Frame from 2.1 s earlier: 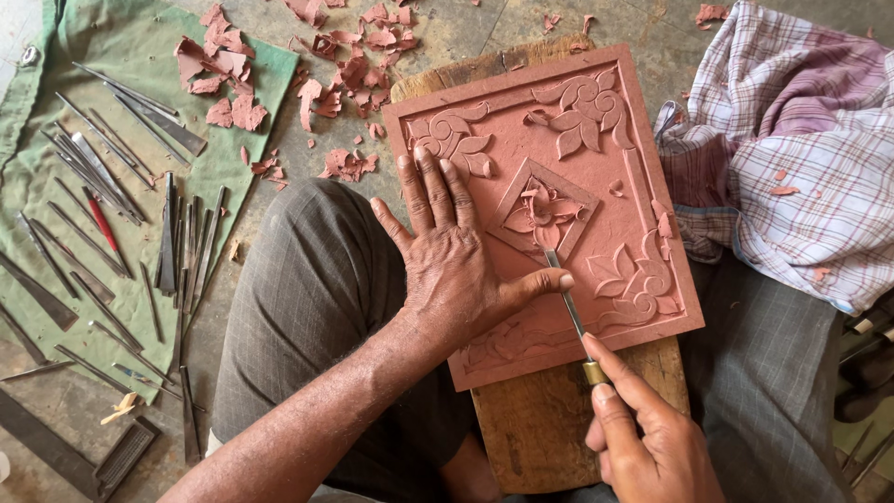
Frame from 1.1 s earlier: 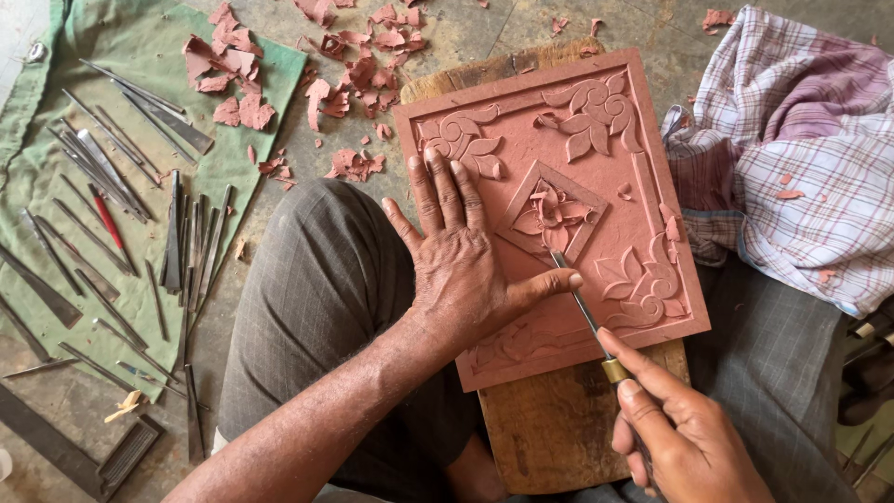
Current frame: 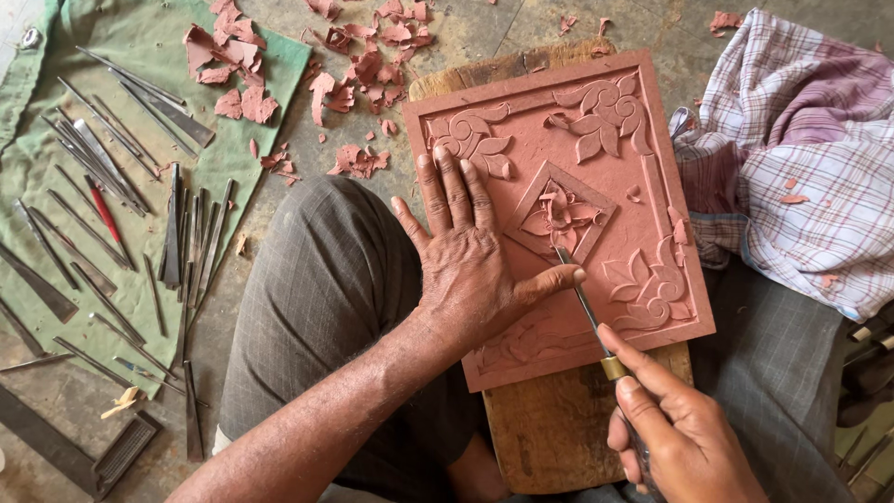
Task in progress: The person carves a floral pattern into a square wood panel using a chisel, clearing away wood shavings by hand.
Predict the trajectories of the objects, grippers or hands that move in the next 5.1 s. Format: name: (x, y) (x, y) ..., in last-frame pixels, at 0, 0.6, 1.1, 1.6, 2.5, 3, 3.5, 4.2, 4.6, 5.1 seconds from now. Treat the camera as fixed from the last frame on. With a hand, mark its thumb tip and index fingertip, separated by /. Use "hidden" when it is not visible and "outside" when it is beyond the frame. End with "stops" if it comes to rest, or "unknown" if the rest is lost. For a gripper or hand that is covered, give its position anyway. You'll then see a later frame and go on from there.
chisel with brass ferrule: (605, 348) (585, 339) (601, 349) (569, 332) (561, 329) (621, 347) (615, 352) (633, 336) (612, 344) (611, 323)
left hand: (577, 282)/(462, 168) (572, 268)/(460, 165) (575, 284)/(466, 168) (567, 261)/(462, 159) (563, 252)/(463, 155) (546, 167)/(427, 85) (580, 288)/(458, 162) (583, 277)/(458, 157) (584, 287)/(461, 160) (583, 270)/(456, 160)
right hand: (623, 391)/(606, 343) (582, 374)/(588, 316) (616, 393)/(605, 344) (562, 361)/(571, 308) (553, 359)/(561, 305) (626, 389)/(627, 339) (628, 395)/(620, 346) (633, 361)/(630, 307) (623, 379)/(618, 328) (624, 355)/(617, 300)

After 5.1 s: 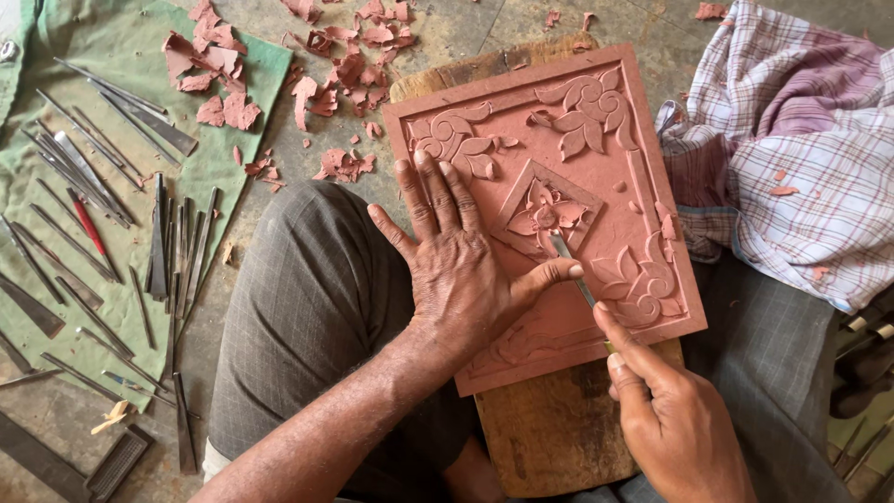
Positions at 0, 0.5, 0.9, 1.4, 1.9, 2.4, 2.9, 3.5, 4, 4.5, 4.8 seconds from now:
chisel with brass ferrule: (602, 330) (606, 345) (635, 329) (609, 348) (618, 327) (605, 359) (589, 335) (605, 355) (596, 346) (592, 347) (585, 339)
left hand: (571, 278)/(440, 169) (576, 291)/(444, 173) (574, 300)/(439, 176) (580, 294)/(442, 174) (580, 291)/(445, 175) (578, 301)/(449, 176) (571, 277)/(446, 173) (578, 301)/(448, 174) (572, 288)/(447, 173) (569, 280)/(450, 173) (568, 274)/(446, 171)
right hand: (615, 362)/(607, 306) (608, 372)/(604, 317) (640, 364)/(632, 306) (611, 382)/(607, 320) (629, 363)/(620, 308) (620, 400)/(605, 350) (592, 364)/(585, 308) (618, 395)/(606, 341) (598, 378)/(595, 318) (592, 377)/(590, 318) (583, 370)/(584, 310)

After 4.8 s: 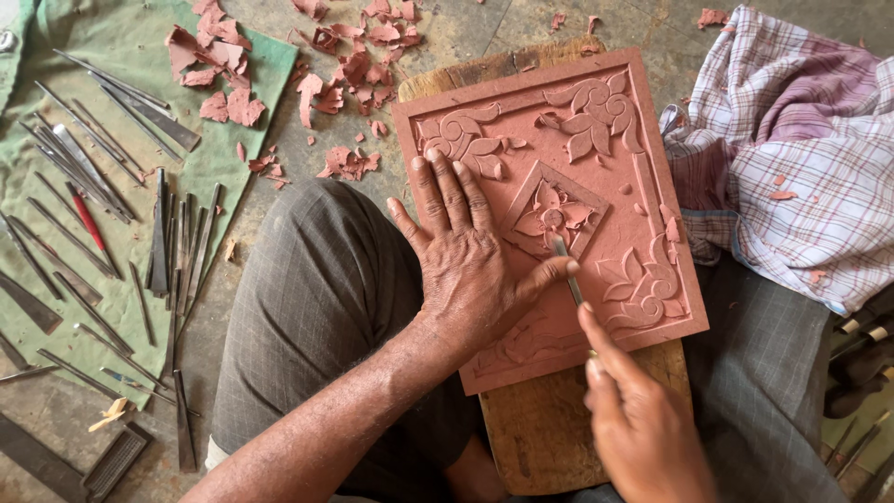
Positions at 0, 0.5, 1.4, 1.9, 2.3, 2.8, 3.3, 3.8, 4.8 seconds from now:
chisel with brass ferrule: (588, 335) (588, 341) (588, 341) (585, 345) (584, 336) (575, 335) (566, 321) (581, 339) (574, 332)
right hand: (586, 365)/(587, 307) (588, 369)/(587, 309) (587, 372)/(583, 319) (589, 375)/(592, 318) (581, 361)/(579, 305) (581, 371)/(580, 319) (565, 351)/(565, 302) (586, 376)/(585, 320) (576, 365)/(573, 316)

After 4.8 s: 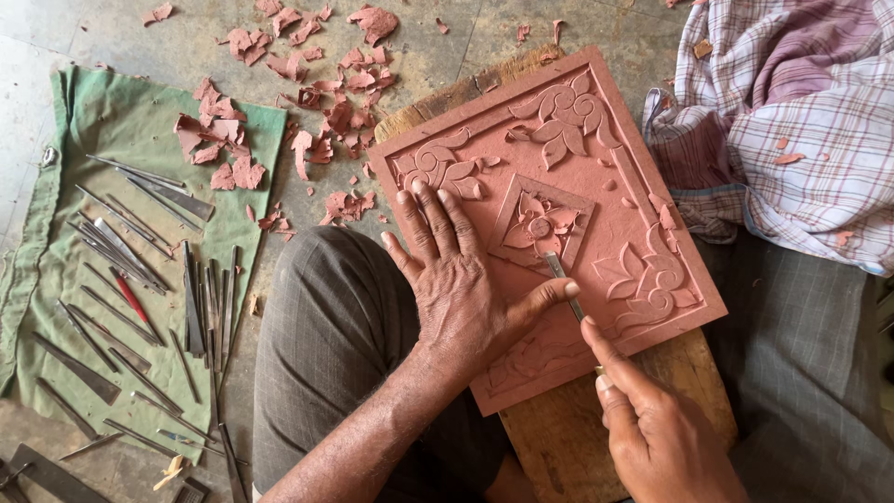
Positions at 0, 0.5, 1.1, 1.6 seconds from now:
chisel with brass ferrule: (592, 349) (575, 336) (595, 342) (602, 347)
right hand: (599, 385)/(590, 333) (580, 366)/(579, 313) (604, 376)/(595, 324) (607, 375)/(595, 318)

